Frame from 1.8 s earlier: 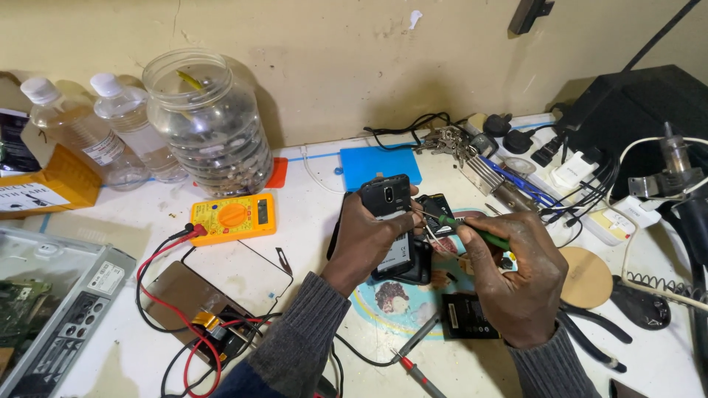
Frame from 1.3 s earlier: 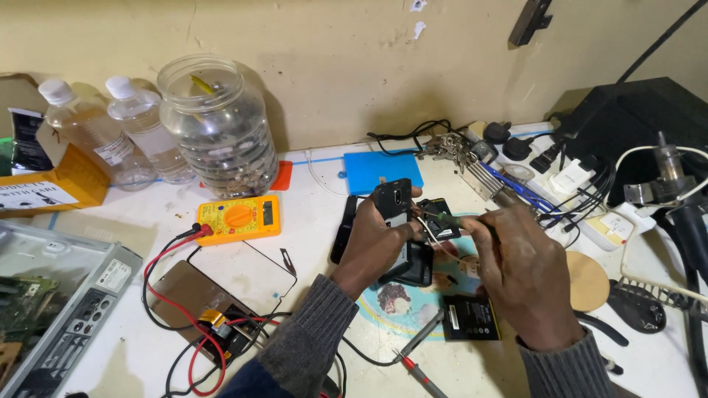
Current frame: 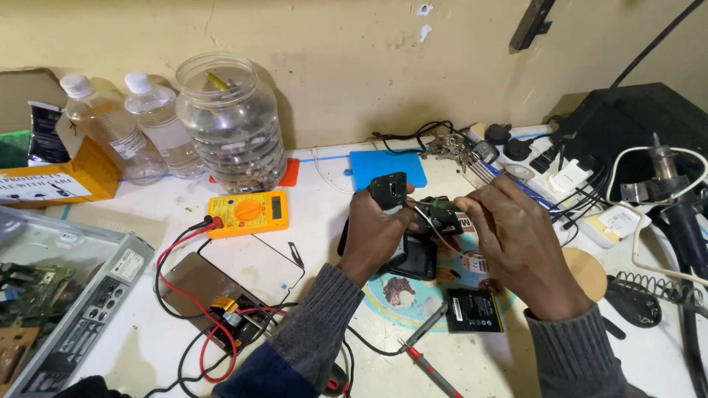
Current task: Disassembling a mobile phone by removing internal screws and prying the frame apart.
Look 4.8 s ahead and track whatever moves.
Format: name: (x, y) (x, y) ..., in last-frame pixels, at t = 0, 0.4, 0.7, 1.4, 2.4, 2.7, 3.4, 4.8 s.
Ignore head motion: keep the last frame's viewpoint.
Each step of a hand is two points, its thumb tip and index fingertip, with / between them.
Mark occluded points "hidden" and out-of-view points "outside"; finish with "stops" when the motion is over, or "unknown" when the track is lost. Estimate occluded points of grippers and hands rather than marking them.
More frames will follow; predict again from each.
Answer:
black phone with white barcode label: (391, 216) (392, 216) (392, 216) (361, 200) (395, 220) (395, 219) (395, 219) (410, 230)
green-handled screwdriver: (449, 206) (450, 206) (454, 209) (463, 234) (497, 212) (493, 213) (492, 216) (467, 228)
left hand: (411, 211)/(413, 191) (412, 211)/(414, 193) (410, 209)/(412, 183) (376, 174)/(377, 163) (427, 214)/(429, 199) (429, 212)/(429, 198) (429, 210)/(428, 195) (431, 247)/(443, 206)
right hand: (463, 204)/(463, 208) (463, 209)/(459, 209) (471, 206)/(467, 205) (450, 239)/(451, 232) (507, 205)/(504, 203) (501, 206)/(502, 204) (498, 210)/(499, 210) (469, 233)/(472, 223)

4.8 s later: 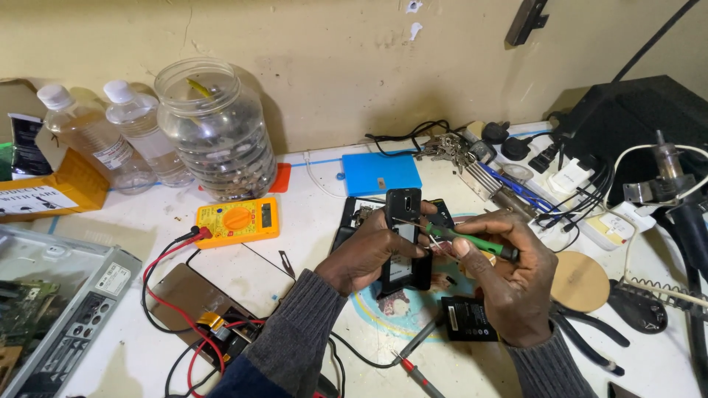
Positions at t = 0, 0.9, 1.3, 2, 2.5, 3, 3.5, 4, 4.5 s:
black phone with white barcode label: (403, 237) (401, 243) (392, 241) (391, 236) (391, 236) (396, 238) (398, 237) (368, 207) (359, 207)
green-handled screwdriver: (459, 237) (459, 231) (445, 211) (443, 211) (444, 213) (451, 218) (454, 221) (478, 233) (455, 248)
left hand: (424, 255)/(437, 211) (429, 250)/(431, 205) (427, 240)/(416, 193) (422, 230)/(414, 192) (420, 229)/(416, 189) (427, 232)/(423, 192) (427, 235)/(419, 188) (383, 188)/(385, 163) (375, 184)/(377, 167)
right hand: (462, 242)/(465, 231) (463, 242)/(464, 225) (455, 218)/(455, 205) (451, 220)/(442, 203) (450, 221)/(444, 202) (456, 225)/(443, 210) (459, 217)/(455, 219) (465, 230)/(467, 228) (442, 245)/(445, 248)

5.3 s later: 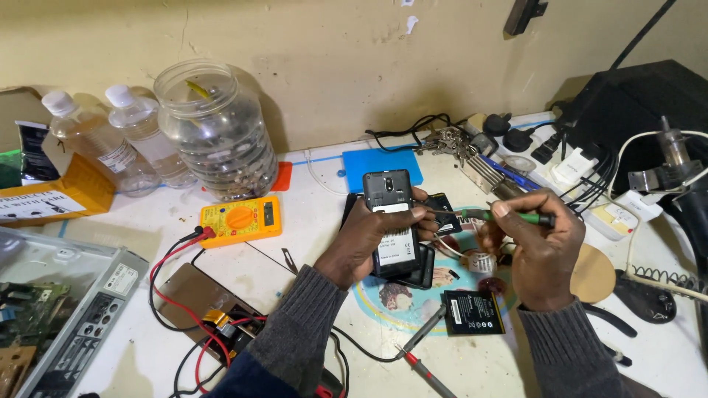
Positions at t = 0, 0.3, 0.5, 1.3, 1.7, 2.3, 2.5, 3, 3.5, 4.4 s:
black phone with white barcode label: (392, 222) (391, 220) (391, 220) (389, 218) (388, 218) (402, 230) (403, 232) (404, 233) (401, 236) (396, 230)
green-handled screwdriver: (493, 214) (492, 215) (492, 216) (490, 216) (489, 216) (496, 208) (496, 209) (494, 211) (472, 204) (467, 204)
left hand: (426, 212)/(427, 198) (425, 212)/(423, 195) (425, 214)/(423, 195) (423, 208)/(420, 191) (420, 205)/(421, 187) (433, 215)/(440, 190) (434, 217)/(441, 195) (436, 219)/(443, 197) (434, 239)/(432, 193) (430, 234)/(430, 191)
right hand: (496, 207)/(504, 215) (495, 208)/(500, 215) (494, 208)/(503, 216) (494, 208)/(501, 217) (492, 207)/(500, 214) (501, 198)/(509, 202) (501, 199)/(508, 201) (496, 201)/(506, 201) (482, 212)/(486, 197) (473, 212)/(472, 192)

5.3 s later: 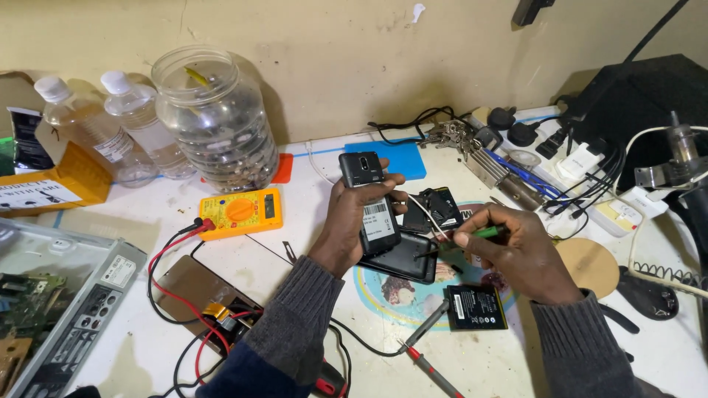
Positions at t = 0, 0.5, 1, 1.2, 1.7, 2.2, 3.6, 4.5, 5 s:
black phone with white barcode label: (371, 203) (391, 221) (401, 222) (400, 220) (391, 217) (390, 214) (415, 234) (411, 242) (410, 242)
green-handled screwdriver: (462, 240) (500, 215) (501, 210) (501, 209) (475, 209) (474, 209) (488, 204) (486, 200) (480, 201)
left hand: (389, 185)/(388, 161) (420, 204)/(420, 194) (432, 213)/(436, 194) (431, 208)/(432, 190) (420, 198)/(418, 181) (418, 195)/(416, 179) (444, 201)/(456, 184) (446, 223)/(451, 195) (441, 220)/(450, 192)
right hand: (459, 239)/(459, 235) (497, 212)/(500, 215) (504, 203)/(505, 205) (503, 203)/(504, 204) (477, 210)/(487, 202) (481, 213)/(486, 201) (496, 206)/(496, 197) (496, 205)/(493, 198) (496, 202)/(490, 208)

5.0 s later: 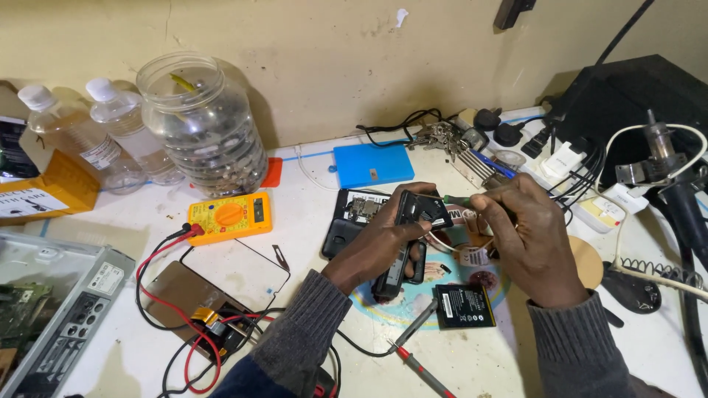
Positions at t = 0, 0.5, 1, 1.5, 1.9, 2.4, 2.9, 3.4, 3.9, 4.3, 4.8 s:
black phone with white barcode label: (397, 243) (398, 242) (387, 209) (418, 197) (440, 215) (351, 179) (348, 180) (353, 185) (371, 191) (367, 190) (364, 187)
green-handled screwdriver: (465, 201) (465, 203) (479, 189) (508, 170) (521, 158) (443, 224) (414, 236) (466, 207) (471, 203) (467, 203) (460, 202)
left hand: (427, 221)/(436, 193) (430, 220)/(434, 188) (396, 178)/(403, 154) (360, 157)/(408, 158) (408, 200)/(453, 216) (369, 177)/(379, 158) (372, 179)/(374, 154) (381, 189)/(383, 166) (403, 199)/(404, 178) (404, 198)/(402, 175) (402, 197)/(397, 173)
right hand: (480, 202)/(475, 208) (477, 206)/(476, 202) (470, 199)/(461, 221) (463, 204)/(502, 222) (541, 175)/(506, 208) (450, 227)/(443, 216) (419, 239)/(414, 230) (474, 209)/(474, 198) (477, 202)/(477, 193) (473, 203)/(473, 195) (470, 204)/(472, 195)

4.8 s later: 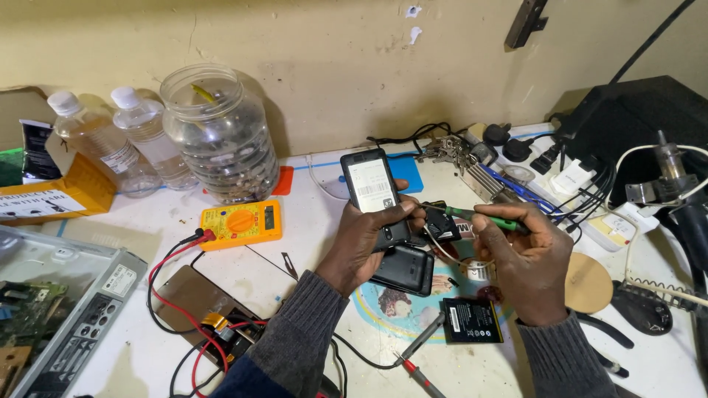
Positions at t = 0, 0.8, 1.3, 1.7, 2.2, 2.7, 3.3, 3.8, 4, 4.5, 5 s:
black phone with white barcode label: (375, 198) (404, 213) (403, 213) (402, 211) (398, 213) (399, 214) (395, 214) (337, 183) (340, 185) (373, 199) (382, 202)
green-handled screwdriver: (470, 216) (460, 227) (453, 231) (453, 231) (450, 233) (449, 232) (443, 230) (434, 248) (423, 253) (480, 218) (478, 220)
left hand: (412, 208)/(407, 184) (374, 170)/(428, 200) (378, 171)/(430, 199) (373, 174)/(431, 211) (373, 198)/(395, 190) (371, 190)/(424, 217) (370, 186)/(421, 214) (348, 161)/(358, 167) (360, 168)/(365, 175) (401, 203)/(401, 175) (415, 209)/(414, 178)
right hand: (480, 218)/(482, 209) (472, 225)/(471, 217) (463, 233)/(461, 224) (458, 239)/(457, 222) (469, 224)/(455, 234) (462, 236)/(452, 219) (462, 235)/(448, 220) (436, 250)/(426, 240) (426, 252)/(414, 244) (486, 222)/(481, 209) (487, 224)/(483, 210)

